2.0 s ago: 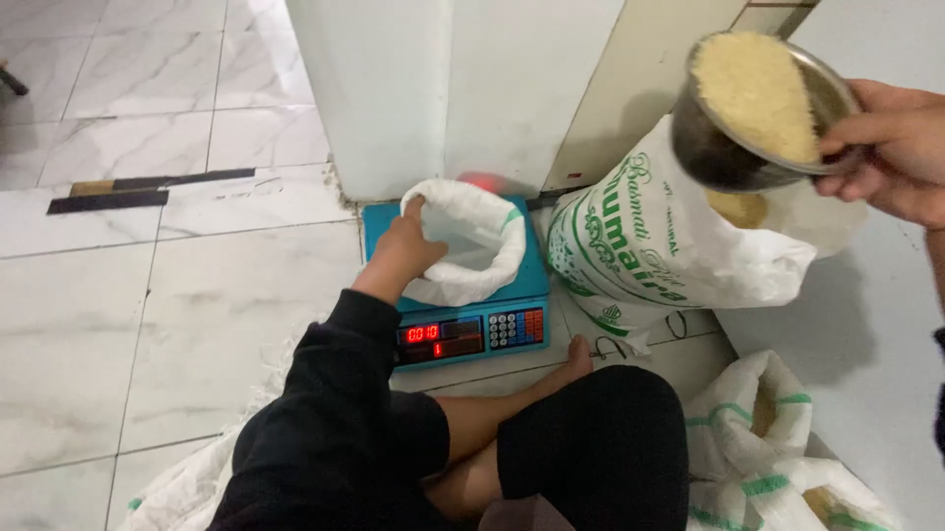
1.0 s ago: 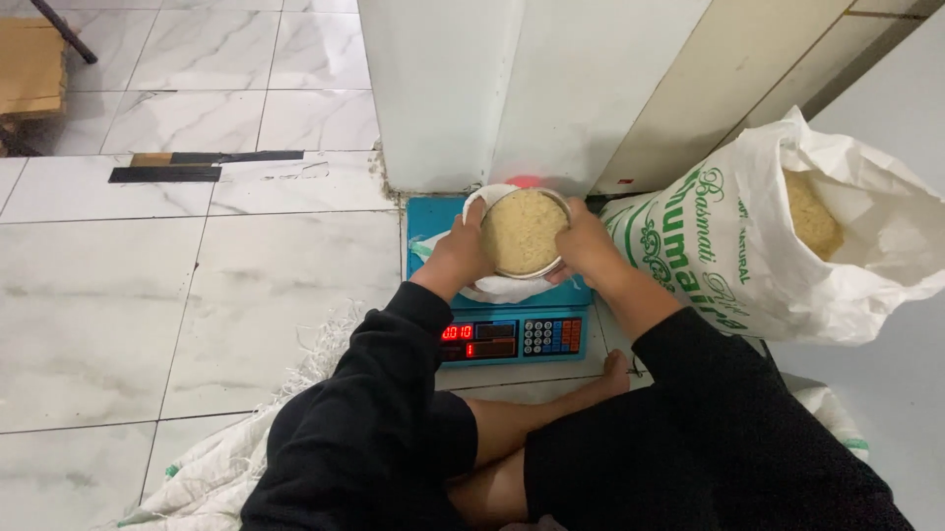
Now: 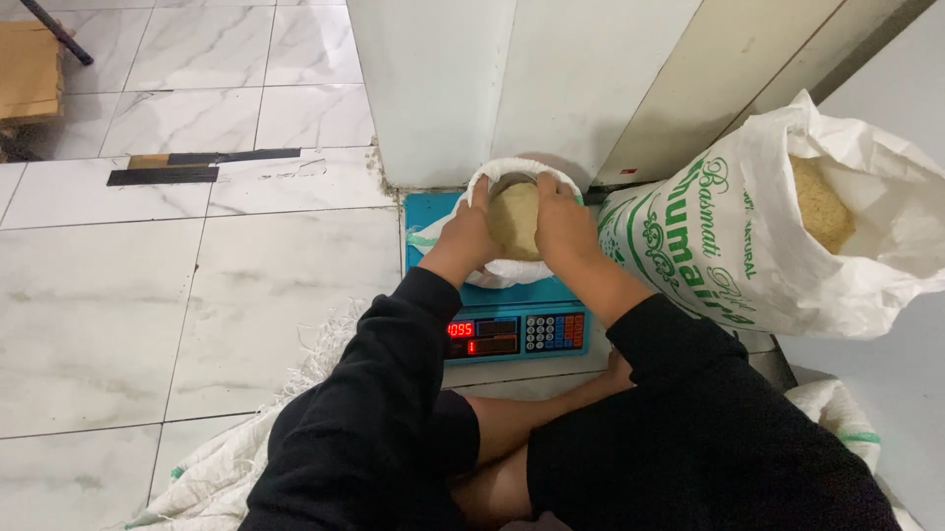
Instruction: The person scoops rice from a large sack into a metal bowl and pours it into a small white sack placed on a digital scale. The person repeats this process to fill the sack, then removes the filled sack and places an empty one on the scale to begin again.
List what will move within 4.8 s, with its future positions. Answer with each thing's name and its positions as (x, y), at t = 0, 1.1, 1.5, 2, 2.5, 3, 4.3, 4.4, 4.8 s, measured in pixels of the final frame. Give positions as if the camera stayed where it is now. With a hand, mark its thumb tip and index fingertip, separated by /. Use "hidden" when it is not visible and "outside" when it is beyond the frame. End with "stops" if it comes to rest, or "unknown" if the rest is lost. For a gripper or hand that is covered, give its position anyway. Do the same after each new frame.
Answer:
metal bowl: (515, 217) (532, 179) (911, 71) (775, 201) (768, 200) (784, 192) (711, 104) (645, 126) (555, 167)
left hand: (507, 257)/(481, 177) (501, 237)/(475, 176) (488, 242)/(472, 178) (477, 243)/(460, 181) (482, 241)/(467, 177) (503, 240)/(473, 182) (479, 234)/(464, 170) (476, 231)/(463, 171) (485, 229)/(469, 176)
right hand: (549, 213)/(544, 183) (575, 195)/(553, 132) outside (776, 189)/(753, 152) (762, 223)/(751, 185) (787, 214)/(798, 197) (773, 145)/(763, 84) (698, 167)/(676, 111) (599, 174)/(595, 123)

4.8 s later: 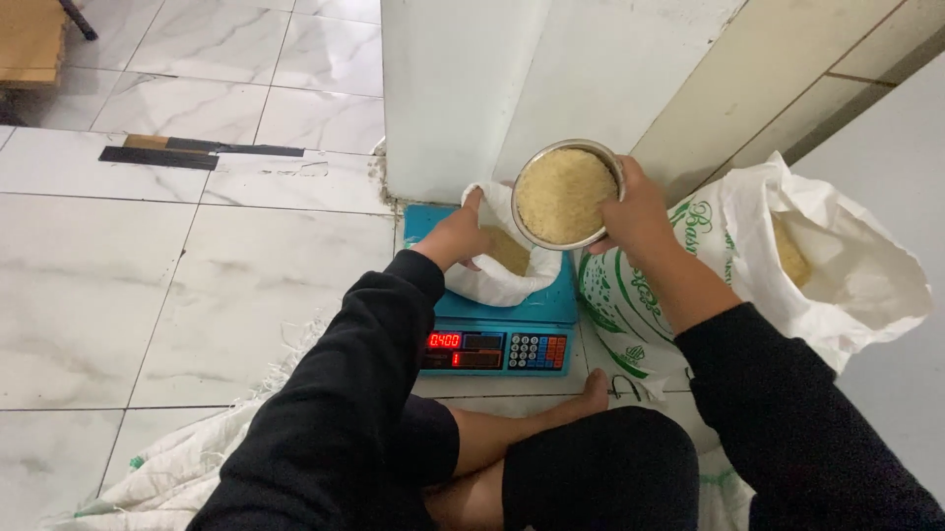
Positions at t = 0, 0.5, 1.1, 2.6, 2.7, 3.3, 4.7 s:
metal bowl: (567, 195) (545, 198) (532, 194) (769, 240) (760, 240) (728, 263) (875, 176)
right hand: (608, 206)/(607, 160) (586, 203)/(578, 158) (573, 195)/(560, 147) (787, 252)/(750, 214) (773, 249)/(745, 214) (729, 278)/(732, 249) (924, 227)/(916, 199)

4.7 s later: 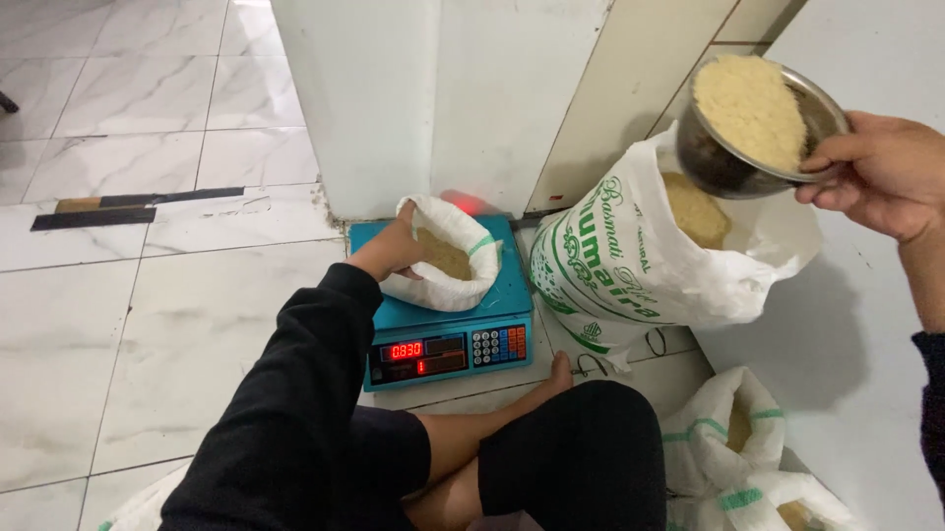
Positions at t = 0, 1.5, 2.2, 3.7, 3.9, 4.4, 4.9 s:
metal bowl: (760, 127) (460, 207) (454, 204) (479, 163) (527, 251) (510, 365) (436, 327)
small white sack with green stripes: (444, 255) (434, 263) (435, 264) (433, 258) (427, 253) (446, 252) (427, 239)
left hand: (436, 253)/(416, 197) (430, 248)/(408, 195) (431, 248)/(407, 194) (431, 243)/(404, 195) (427, 236)/(398, 195) (432, 234)/(411, 187) (377, 208)/(361, 176)
right hand: (808, 165)/(798, 141) (496, 201)/(489, 168) (492, 198)/(479, 156) (510, 168)/(522, 124) (543, 268)/(571, 228) (544, 371)/(542, 338) (465, 312)/(453, 283)

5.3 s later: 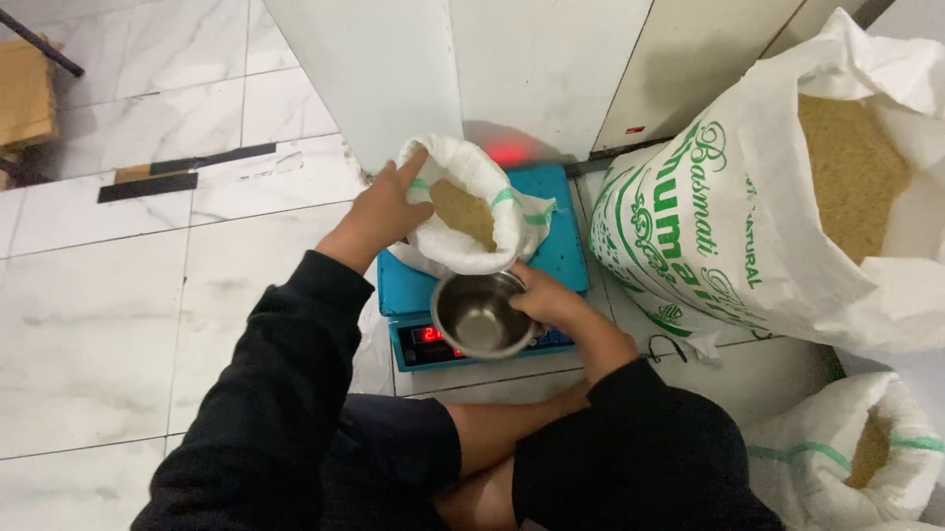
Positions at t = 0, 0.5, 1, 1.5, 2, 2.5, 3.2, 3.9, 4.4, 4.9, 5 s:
metal bowl: (483, 313) (497, 362) (494, 377) outside outside (790, 483) hidden hidden (860, 139) (885, 131) (895, 126)
left hand: (433, 208)/(425, 151) (484, 226)/(482, 216) (464, 246)/(481, 207) outside/(470, 501) outside outside/(477, 516) (345, 422)/(353, 401) (340, 420)/(351, 393) (337, 425)/(347, 398) (337, 435)/(346, 408) (339, 439)/(346, 409)
right hand: (508, 302)/(496, 259) (529, 333)/(486, 302) (513, 336)/(487, 328) outside/(528, 493) outside (837, 527)/(838, 523) (843, 145)/(823, 127) (825, 184)/(833, 161) (888, 182)/(880, 163) (927, 183)/(925, 144) (941, 189)/(931, 135)

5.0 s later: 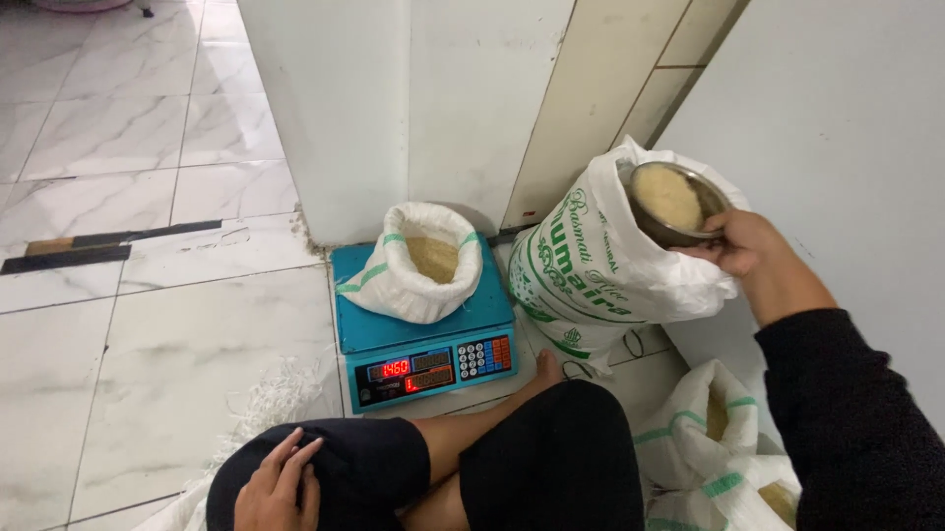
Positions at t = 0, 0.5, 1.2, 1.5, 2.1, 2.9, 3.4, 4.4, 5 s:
metal bowl: (675, 204) (680, 150) (507, 194) (491, 197) (473, 201) (460, 204) (450, 200) (507, 272) (599, 424)
left hand: (311, 469)/(319, 437) (315, 465)/(319, 442) (381, 366)/(388, 346) (421, 272)/(418, 265) (409, 274)/(402, 259) (411, 271)/(401, 258) (408, 270)/(401, 257) (405, 278)/(404, 260) (447, 335)/(452, 340)
right hand: (703, 235)/(693, 209) (716, 192)/(685, 142) (536, 207)/(534, 161) (523, 197)/(515, 160) (505, 196)/(493, 165) (479, 195)/(473, 165) (475, 195)/(460, 159) (523, 277)/(540, 241) (617, 442)/(631, 411)

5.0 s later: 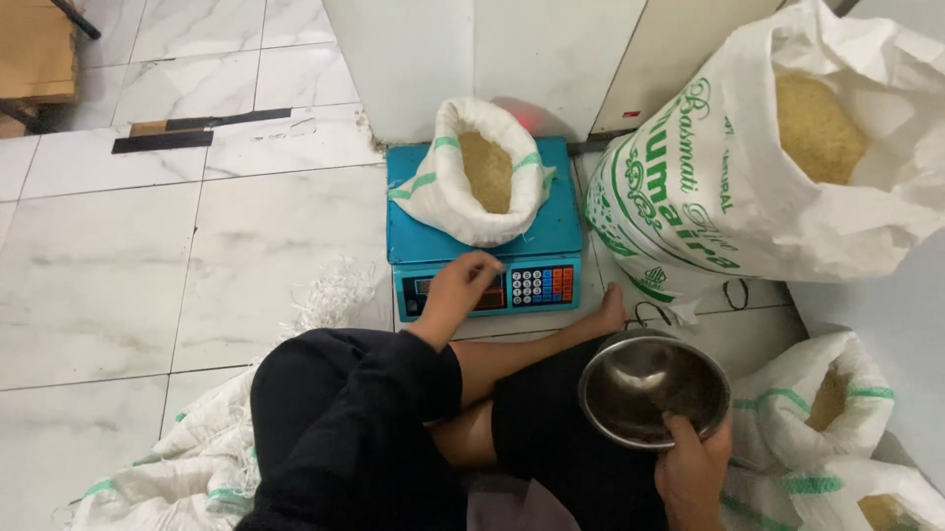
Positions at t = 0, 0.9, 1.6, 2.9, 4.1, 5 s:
metal bowl: (653, 389) (660, 400) (649, 390) outside hidden (869, 132)
left hand: (490, 263)/(496, 269) (504, 187)/(497, 194) (483, 190)/(490, 175) (326, 325)/(327, 307) (325, 324)/(333, 319) (324, 325)/(331, 321)
right hand: (669, 416)/(698, 383) (651, 412)/(696, 397) (662, 402)/(690, 384) outside (748, 179)/(754, 163) (925, 168)/(932, 123)

